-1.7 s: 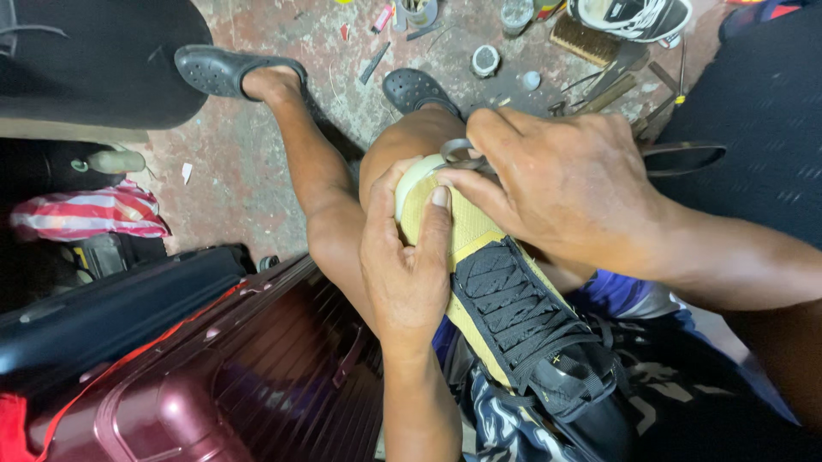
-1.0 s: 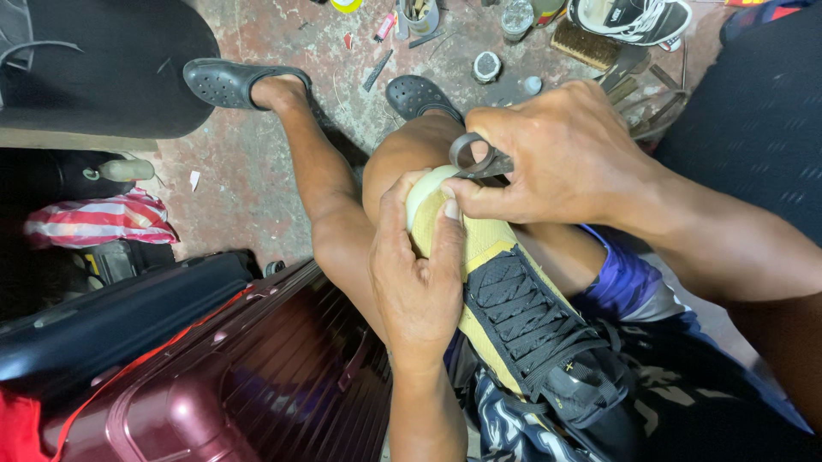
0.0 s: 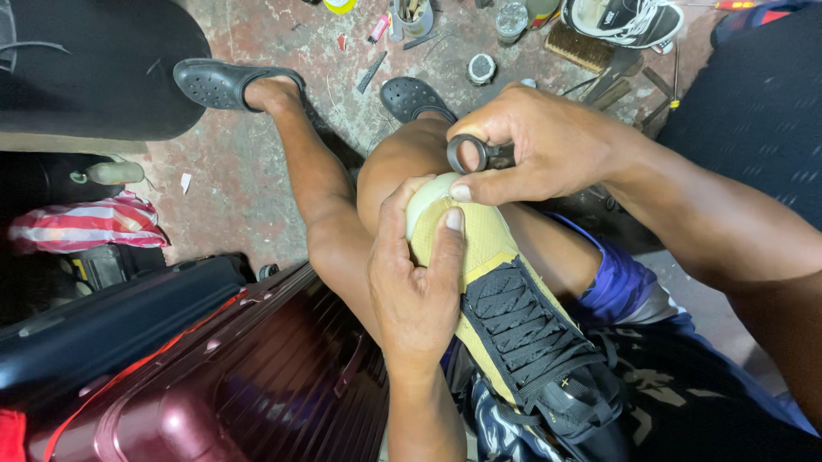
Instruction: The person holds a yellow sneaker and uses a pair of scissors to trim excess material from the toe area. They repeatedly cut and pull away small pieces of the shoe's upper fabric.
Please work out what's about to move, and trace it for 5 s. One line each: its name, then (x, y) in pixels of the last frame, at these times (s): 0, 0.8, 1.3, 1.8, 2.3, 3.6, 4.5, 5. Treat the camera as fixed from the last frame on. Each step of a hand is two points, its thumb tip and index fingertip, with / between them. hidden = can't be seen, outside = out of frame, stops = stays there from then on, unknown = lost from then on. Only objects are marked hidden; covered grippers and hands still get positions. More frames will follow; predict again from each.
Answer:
metal scissors: (496, 155) (493, 149) (494, 149) (515, 164) (504, 175) (506, 164) (508, 145) (500, 192)
left hand: (452, 227)/(438, 184) (457, 219)/(444, 187) (454, 214)/(444, 181) (454, 221)/(439, 181) (457, 207)/(440, 173) (461, 213)/(448, 175) (452, 223)/(434, 180) (444, 233)/(426, 196)
right hand: (462, 195)/(491, 177) (455, 188)/(490, 170) (455, 187)/(485, 168) (482, 196)/(508, 161) (474, 195)/(512, 165) (458, 194)/(501, 164) (463, 187)/(500, 173) (468, 221)/(498, 186)

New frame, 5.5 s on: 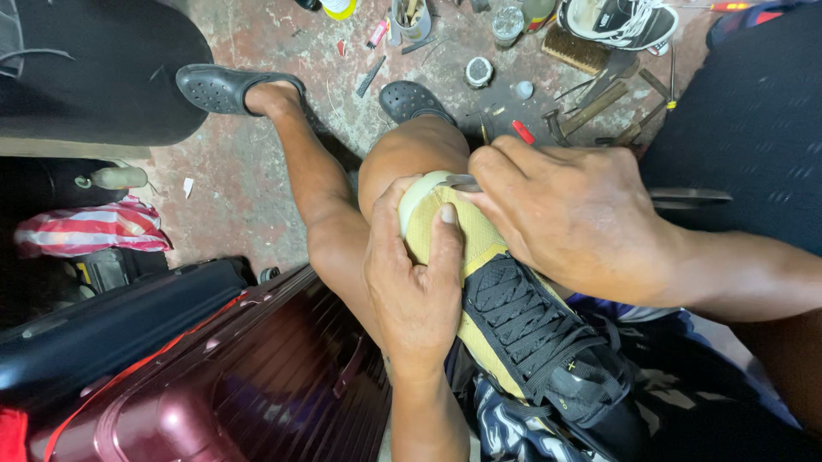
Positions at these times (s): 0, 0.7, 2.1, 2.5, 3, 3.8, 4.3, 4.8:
yellow sneaker with black laces: (506, 298) (509, 300) (497, 303) (495, 302) (496, 303) (499, 311) (493, 314) (487, 316)
metal scissors: (475, 184) (490, 170) (491, 150) (490, 138) (515, 145) (489, 149) stops
left hand: (450, 217)/(431, 182) (453, 216)/(434, 179) (453, 219)/(436, 180) (446, 194)/(428, 173) (435, 200)/(430, 182) (431, 197)/(424, 191) (412, 210)/(413, 214) (407, 219)/(412, 224)
right hand: (463, 199)/(498, 181) (450, 205)/(483, 168) (458, 192)/(487, 163) (452, 181)/(477, 153) (480, 190)/(492, 160) (466, 198)/(458, 153) (465, 202)/(459, 159) (462, 205)/(453, 163)

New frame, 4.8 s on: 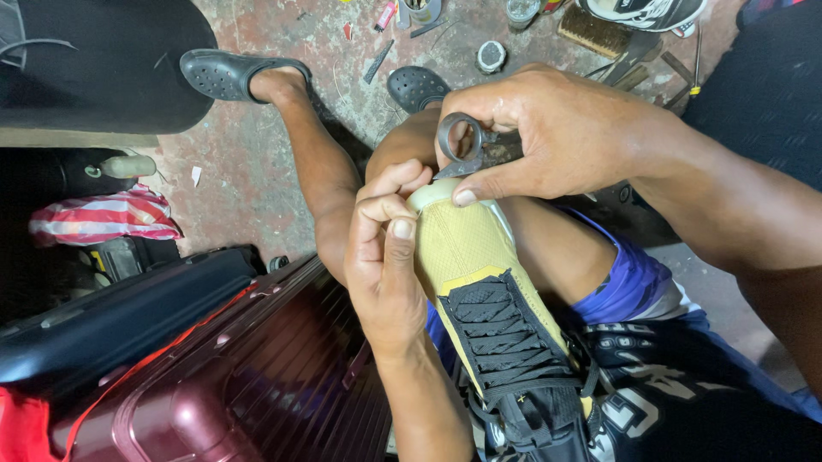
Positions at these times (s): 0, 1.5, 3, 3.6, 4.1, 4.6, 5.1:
yellow sneaker with black laces: (489, 316) (479, 303) (493, 307) (501, 302) (496, 312) (494, 312) (486, 307)
metal scissors: (493, 148) (468, 134) (498, 162) (439, 193) (449, 186) (464, 184) (464, 165)
left hand: (409, 215)/(414, 220) (354, 216)/(363, 214) (402, 212)/(388, 176) (420, 218)/(403, 177) (418, 223)/(391, 168) (418, 225)/(403, 187) (402, 217)/(382, 176)
right hand: (466, 201)/(457, 157) (447, 191)/(441, 157) (477, 186)/(467, 157) (443, 217)/(465, 191) (436, 210)/(445, 172) (449, 207)/(454, 172) (469, 190)/(457, 158)

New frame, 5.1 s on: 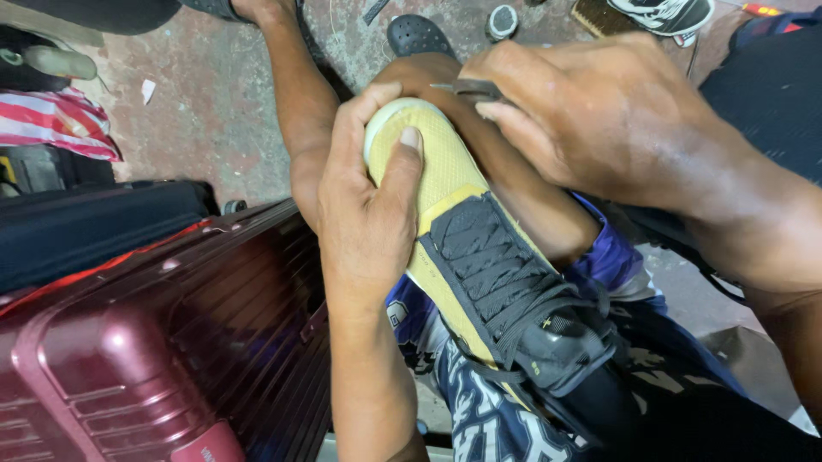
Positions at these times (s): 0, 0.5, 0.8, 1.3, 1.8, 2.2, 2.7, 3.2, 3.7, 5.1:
yellow sneaker with black laces: (483, 252) (455, 278) (460, 276) (488, 258) (495, 255) (500, 257) (512, 257) stops
metal scissors: (488, 91) (523, 104) (525, 111) (484, 125) (477, 124) (468, 122) (500, 112) (516, 112) (525, 103) (557, 105)
left hand: (410, 140)/(395, 90) (399, 171)/(394, 122) (407, 161)/(393, 116) (427, 137)/(414, 109) (429, 138)/(420, 106) (431, 147)/(412, 105) (447, 152)/(417, 113) (464, 158)/(435, 113) (474, 159)/(446, 113) (466, 156)/(447, 115)
right hand: (487, 121)/(482, 82) (504, 121)/(495, 82) (504, 127)/(497, 87) (477, 148)/(481, 109) (476, 144)/(482, 110) (475, 143)/(485, 118) (456, 134)/(496, 93) (461, 137)/(497, 103) (476, 134)/(506, 111) (510, 140)/(524, 88)

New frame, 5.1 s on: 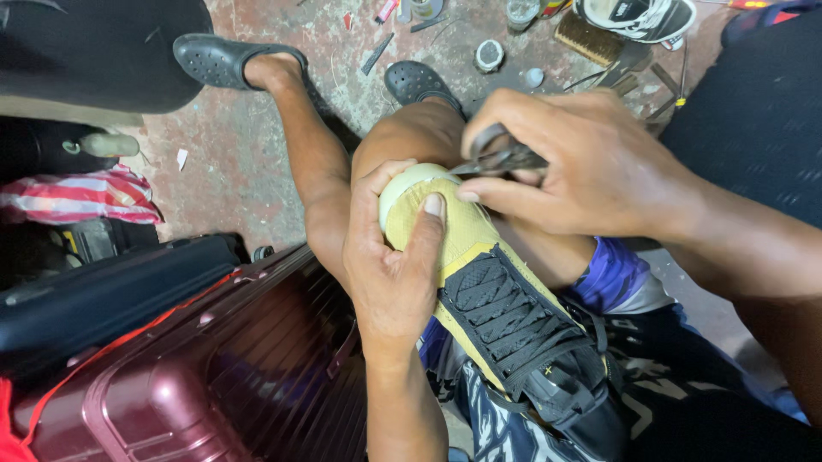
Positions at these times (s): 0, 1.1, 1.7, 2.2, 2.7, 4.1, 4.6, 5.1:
yellow sneaker with black laces: (493, 298) (485, 283) (479, 296) (481, 293) (493, 292) (496, 306) stops
metal scissors: (512, 158) (467, 177) (476, 169) (456, 190) (446, 176) (497, 155) (499, 156) (490, 147)
left hand: (440, 206)/(419, 171) (433, 187)/(413, 161) (426, 201)/(410, 173) (421, 199)/(403, 170) (427, 203)/(403, 172) (443, 222)/(416, 182) (444, 220)/(429, 185) (445, 216)/(428, 173)
right hand: (474, 192)/(480, 146) (445, 164)/(423, 158) (453, 190)/(457, 153) (451, 206)/(454, 183) (442, 198)/(467, 179) (453, 189)/(487, 172) (453, 188)/(488, 175) (456, 181)/(490, 182)

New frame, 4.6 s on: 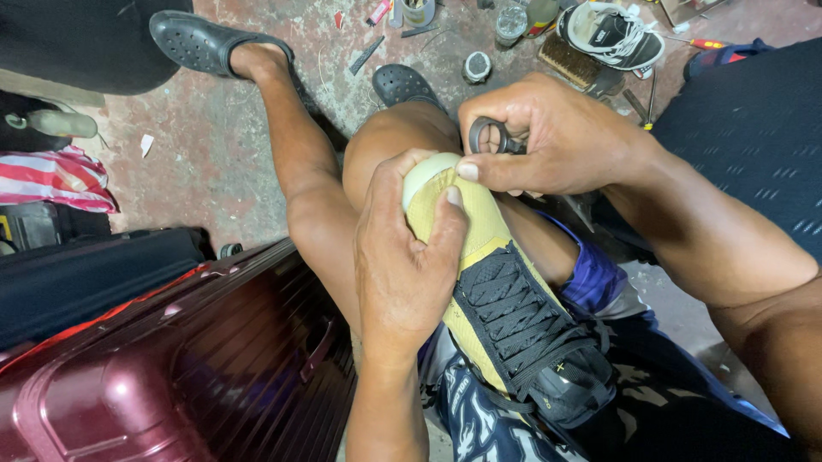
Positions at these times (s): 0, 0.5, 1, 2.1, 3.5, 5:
yellow sneaker with black laces: (501, 290) (497, 289) (498, 284) (493, 289) (483, 293) (504, 303)
metal scissors: (507, 142) (498, 133) (498, 121) (507, 136) (511, 134) (475, 178)
left hand: (453, 202)/(438, 166) (453, 198)/(437, 155) (455, 159)/(441, 136) (442, 178)/(435, 171) (336, 183)/(353, 173) (423, 193)/(403, 166)
right hand: (460, 172)/(494, 162) (464, 165)/(496, 169) (465, 152)/(490, 159) (468, 182)/(453, 143) (469, 184)/(454, 149) (463, 199)/(477, 168)

